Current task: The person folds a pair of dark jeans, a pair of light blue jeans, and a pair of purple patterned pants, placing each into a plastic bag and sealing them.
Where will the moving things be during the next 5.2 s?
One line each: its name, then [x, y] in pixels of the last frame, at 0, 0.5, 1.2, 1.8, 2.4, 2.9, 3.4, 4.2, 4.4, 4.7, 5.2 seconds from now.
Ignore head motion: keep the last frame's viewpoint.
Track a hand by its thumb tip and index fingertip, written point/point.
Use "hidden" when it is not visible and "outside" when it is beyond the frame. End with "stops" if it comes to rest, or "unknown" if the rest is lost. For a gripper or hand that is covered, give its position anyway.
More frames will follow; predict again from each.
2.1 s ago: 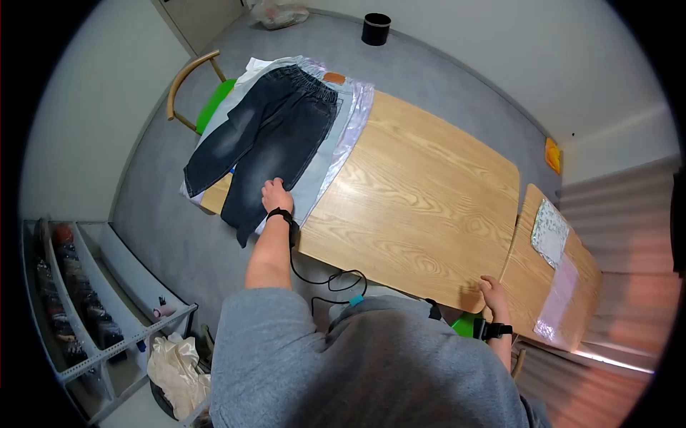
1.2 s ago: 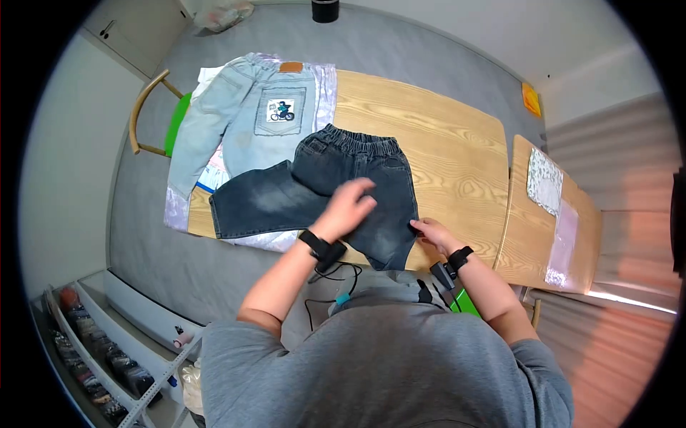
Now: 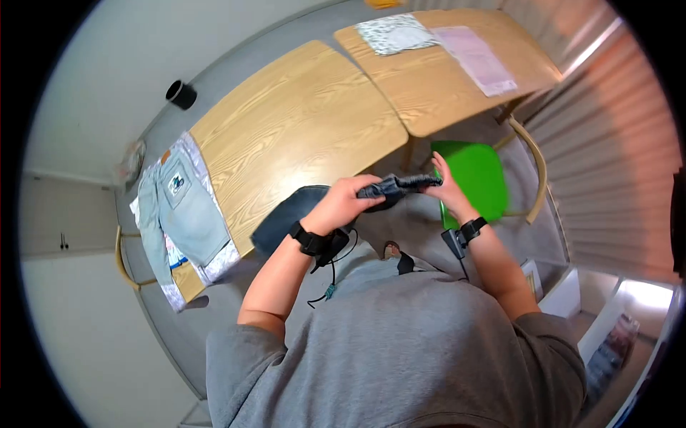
dark jeans: [359, 200] [474, 186] [500, 143] [491, 180] [473, 211] [477, 168] [406, 125] [322, 125] [317, 127] [316, 131] [327, 116]
left hand: [383, 199]/[384, 183] [428, 143]/[422, 130] [516, 158]/[506, 117] [501, 166]/[495, 123] [480, 187]/[479, 162] [533, 165]/[539, 134] [393, 32]/[370, 9] [228, 155]/[214, 157] [260, 155]/[253, 144] [319, 164]/[308, 148] [336, 151]/[327, 139]
right hand: [422, 188]/[434, 152] [532, 170]/[526, 153] [515, 146]/[505, 138] [505, 184]/[503, 154] [485, 193]/[485, 167] [469, 214]/[483, 188] [460, 196]/[463, 189] [405, 84]/[410, 84] [403, 104]/[413, 100] [394, 103]/[402, 104] [403, 71]/[408, 68]

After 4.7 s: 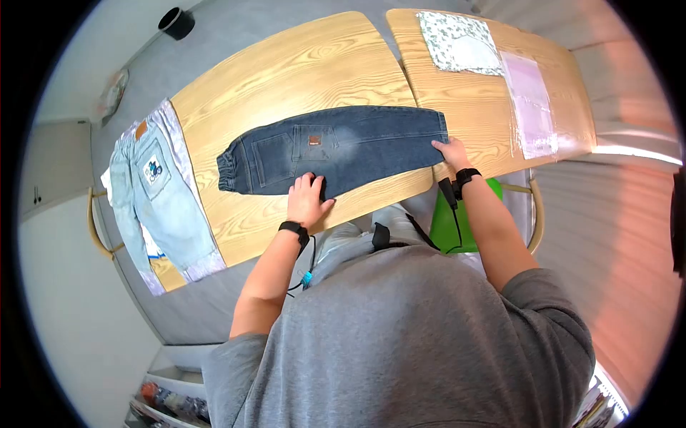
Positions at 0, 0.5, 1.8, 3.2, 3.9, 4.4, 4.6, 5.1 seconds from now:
dark jeans: [332, 150] [351, 139] [343, 137] [349, 134] [309, 147] [284, 158] [293, 155] [289, 151]
left hand: [330, 199]/[321, 176] [352, 187]/[345, 169] [330, 163]/[327, 167] [345, 177]/[336, 152] [344, 179]/[334, 153] [346, 179]/[340, 171] [346, 182]/[341, 175] [347, 176]/[339, 160]
right hand: [432, 140]/[439, 139] [458, 108]/[465, 105] [369, 155]/[369, 150] [444, 112]/[457, 109] [345, 111]/[351, 101] [305, 197]/[294, 185] [331, 173]/[316, 157] [264, 180]/[245, 184]

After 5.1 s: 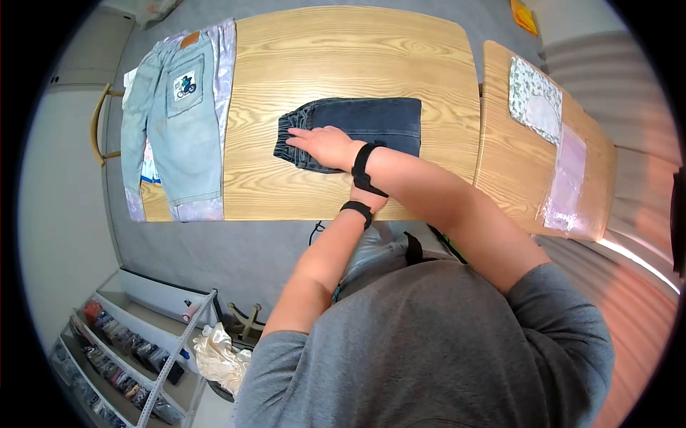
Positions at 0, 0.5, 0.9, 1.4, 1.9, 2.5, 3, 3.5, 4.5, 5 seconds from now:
dark jeans: [352, 128] [384, 136] [398, 136] [400, 137] [375, 133] [365, 135] [366, 135] [411, 136] [404, 135] [404, 135]
right hand: [312, 147]/[290, 142] [472, 146]/[465, 141] [515, 174]/[511, 176] [506, 160]/[504, 154] [416, 155]/[420, 128] [404, 158]/[388, 140] [409, 160]/[389, 141] [399, 161]/[397, 144] [478, 153]/[479, 140] [550, 190]/[552, 192]

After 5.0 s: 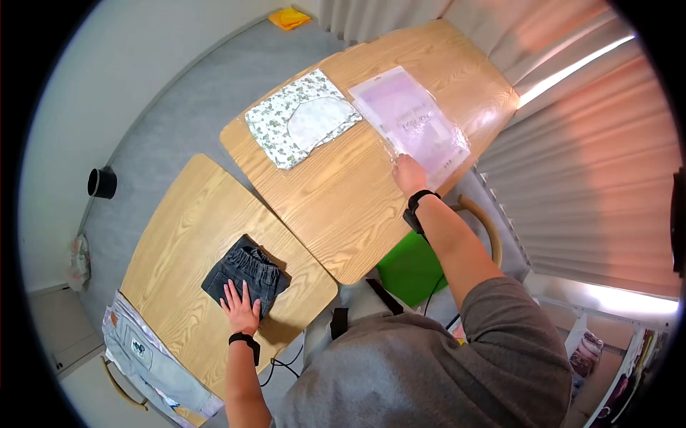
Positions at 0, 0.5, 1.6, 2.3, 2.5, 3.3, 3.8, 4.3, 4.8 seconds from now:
dark jeans: [247, 276] [247, 276] [247, 276] [250, 276] [264, 264] [249, 322] [256, 333] [240, 321] [225, 322]
clear plastic bag: [411, 124] [411, 124] [201, 310] [194, 314] [199, 308] [199, 308] [195, 309] [191, 312] [187, 322]
left hand: [257, 299]/[243, 280] [257, 299]/[243, 280] [203, 343]/[193, 333] [223, 349]/[210, 335] [233, 343]/[217, 330] [239, 349]/[221, 338] [224, 354]/[207, 341] [228, 355]/[213, 341] [239, 363]/[231, 354]
right hand: [396, 164]/[402, 160] [408, 143]/[412, 145] [236, 301]/[241, 292] [253, 277]/[250, 272] [268, 266]/[262, 259] [258, 331]/[248, 318] [252, 324]/[251, 327] [235, 308]/[233, 310] [229, 312]/[225, 314]

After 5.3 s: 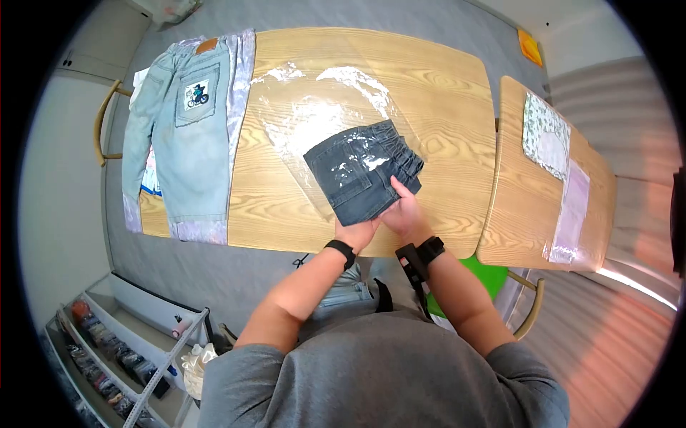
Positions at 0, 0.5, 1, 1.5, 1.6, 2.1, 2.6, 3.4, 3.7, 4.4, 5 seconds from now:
dark jeans: [362, 169] [331, 132] [329, 115] [331, 115] [331, 115] [333, 117] [338, 121] [352, 144] [353, 149] stops
clear plastic bag: [334, 131] [339, 147] [342, 150] [339, 154] [341, 154] [338, 156] [346, 161] [348, 172] [354, 165] [358, 154] [357, 148]
left hand: [383, 212]/[377, 193] [365, 258]/[359, 227] [364, 265]/[360, 231] [292, 187]/[292, 189] [285, 167]/[290, 174] [287, 166]/[293, 171] [285, 169]/[288, 174] [302, 206]/[319, 193] [304, 192]/[310, 200] [298, 167]/[306, 182] [350, 163]/[350, 140]
right hand: [391, 174]/[374, 168] [355, 150]/[339, 141] [354, 132]/[347, 125] [427, 151]/[423, 162] [413, 124]/[413, 136] [403, 130]/[405, 140] [406, 146]/[408, 153] [414, 191]/[400, 178] [420, 178]/[408, 178] [426, 166]/[423, 166] [362, 160]/[364, 137]

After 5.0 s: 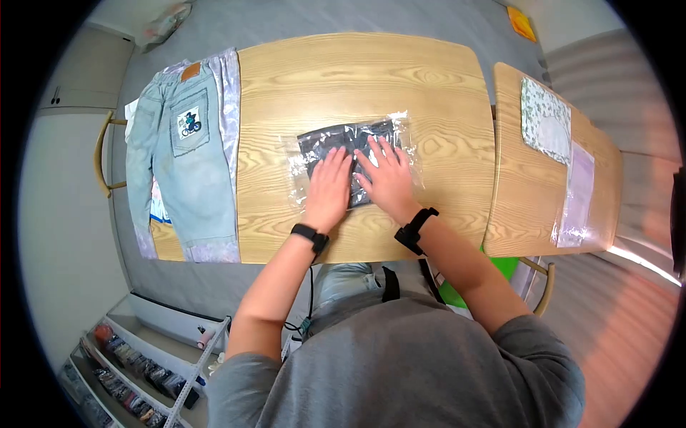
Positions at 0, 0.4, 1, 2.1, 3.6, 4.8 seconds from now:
dark jeans: [352, 164] [352, 164] [352, 164] [352, 164] [345, 164] [380, 169]
clear plastic bag: [353, 162] [353, 160] [355, 159] [352, 162] [347, 161] [382, 169]
left hand: [347, 178]/[344, 156] [356, 173]/[349, 143] [355, 173]/[350, 143] [343, 179]/[345, 151] [269, 170]/[286, 149] [346, 188]/[340, 187]
right hand: [359, 172]/[358, 149] [363, 166]/[361, 142] [364, 166]/[363, 141] [368, 175]/[358, 153] [386, 176]/[391, 143] [438, 189]/[429, 185]

